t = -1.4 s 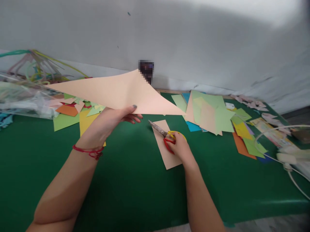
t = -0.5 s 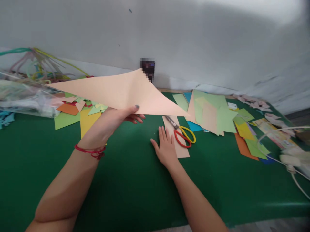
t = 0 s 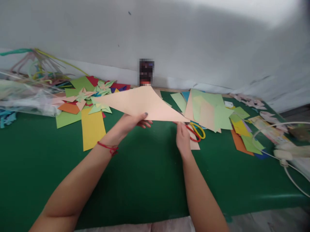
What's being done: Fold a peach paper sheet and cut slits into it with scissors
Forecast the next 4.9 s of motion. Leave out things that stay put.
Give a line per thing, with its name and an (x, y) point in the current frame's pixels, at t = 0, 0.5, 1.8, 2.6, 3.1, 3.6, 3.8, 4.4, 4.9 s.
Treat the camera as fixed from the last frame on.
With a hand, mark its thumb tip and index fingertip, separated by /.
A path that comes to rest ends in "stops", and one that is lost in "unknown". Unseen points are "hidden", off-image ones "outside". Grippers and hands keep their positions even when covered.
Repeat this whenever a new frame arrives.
large creased peach paper sheet: (143, 105) (145, 131) (148, 134) (158, 125) (151, 131) (150, 139) (150, 137) stops
left hand: (149, 115)/(150, 121) (144, 138)/(145, 142) (129, 129)/(128, 130) (120, 123)/(128, 134) (129, 134)/(130, 133) (130, 140)/(131, 141) (131, 144)/(132, 143) (128, 134)/(131, 136) (127, 136)/(130, 133)
right hand: (179, 123)/(174, 121) (158, 140)/(160, 142) (161, 137)/(160, 141) (164, 135)/(170, 141) (169, 132)/(173, 139) (170, 129)/(170, 133) (169, 129)/(169, 133) (168, 129)/(169, 131) (167, 135)/(166, 127)

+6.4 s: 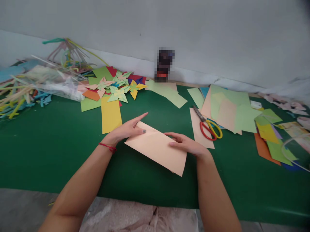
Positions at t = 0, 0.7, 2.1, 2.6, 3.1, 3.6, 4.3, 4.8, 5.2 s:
large creased peach paper sheet: (157, 148) (161, 142) (159, 143) (157, 147) (161, 145) (176, 137) (167, 137) (161, 145) (161, 149)
left hand: (146, 132)/(147, 114) (141, 114)/(149, 116) (155, 127)/(152, 134) (153, 124)/(154, 125) (142, 115)/(146, 114) (152, 129)/(157, 128) (162, 137)/(161, 144) (156, 127)/(156, 131) (155, 126)/(155, 132)
right hand: (170, 144)/(162, 135) (170, 138)/(167, 136) (165, 132)/(162, 130) (162, 135)/(160, 134) (166, 132)/(163, 130) (178, 121)/(168, 129) (171, 127)/(170, 123) (165, 131)/(162, 127) (166, 130)/(165, 127)

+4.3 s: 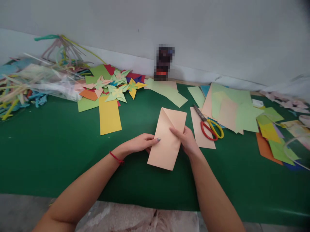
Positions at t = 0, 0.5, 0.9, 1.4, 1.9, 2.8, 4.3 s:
large creased peach paper sheet: (168, 139) (161, 147) (161, 151) (159, 151) (159, 151) (160, 158) (158, 156)
left hand: (162, 139)/(160, 146) (155, 128)/(156, 133) (155, 127)/(155, 133) (152, 126)/(150, 133) (151, 125)/(150, 131) (151, 125)/(152, 128) (151, 124)/(151, 129)
right hand: (171, 128)/(170, 124) (165, 132)/(162, 128) (166, 131)/(164, 127) (164, 132)/(164, 129) (165, 132)/(164, 128) (165, 133)/(169, 137) (165, 132)/(164, 130)

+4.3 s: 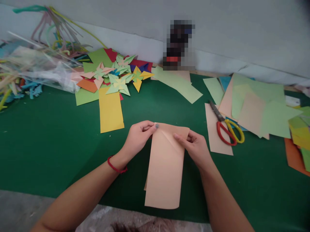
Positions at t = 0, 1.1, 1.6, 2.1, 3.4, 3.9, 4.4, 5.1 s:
large creased peach paper sheet: (166, 166) (166, 165) (166, 166) (165, 166) (165, 165) (164, 166) (166, 169) (164, 174)
right hand: (176, 136)/(173, 132) (175, 136)/(173, 132) (175, 136)/(173, 132) (175, 136)/(172, 133) (175, 136)/(173, 133) (176, 136)/(172, 133) (177, 136)/(176, 134) (176, 136)/(178, 140)

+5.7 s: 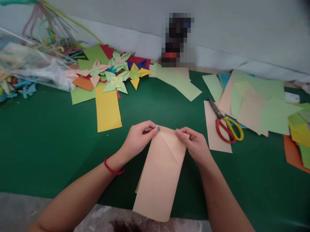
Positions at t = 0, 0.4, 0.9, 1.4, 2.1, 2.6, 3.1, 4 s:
large creased peach paper sheet: (161, 173) (160, 178) (159, 172) (159, 166) (163, 175) (159, 170) (153, 183) (147, 171)
left hand: (159, 128)/(159, 133) (159, 128)/(159, 132) (156, 126)/(156, 130) (155, 124)/(154, 129) (156, 124)/(155, 129) (158, 127)/(159, 131) (164, 140)/(167, 144) (156, 126)/(155, 131)
right hand: (177, 132)/(176, 138) (177, 132)/(176, 136) (179, 131)/(178, 135) (178, 134)/(175, 133) (176, 135)/(173, 137) (178, 134)/(175, 131) (169, 142)/(170, 147) (175, 137)/(175, 140)

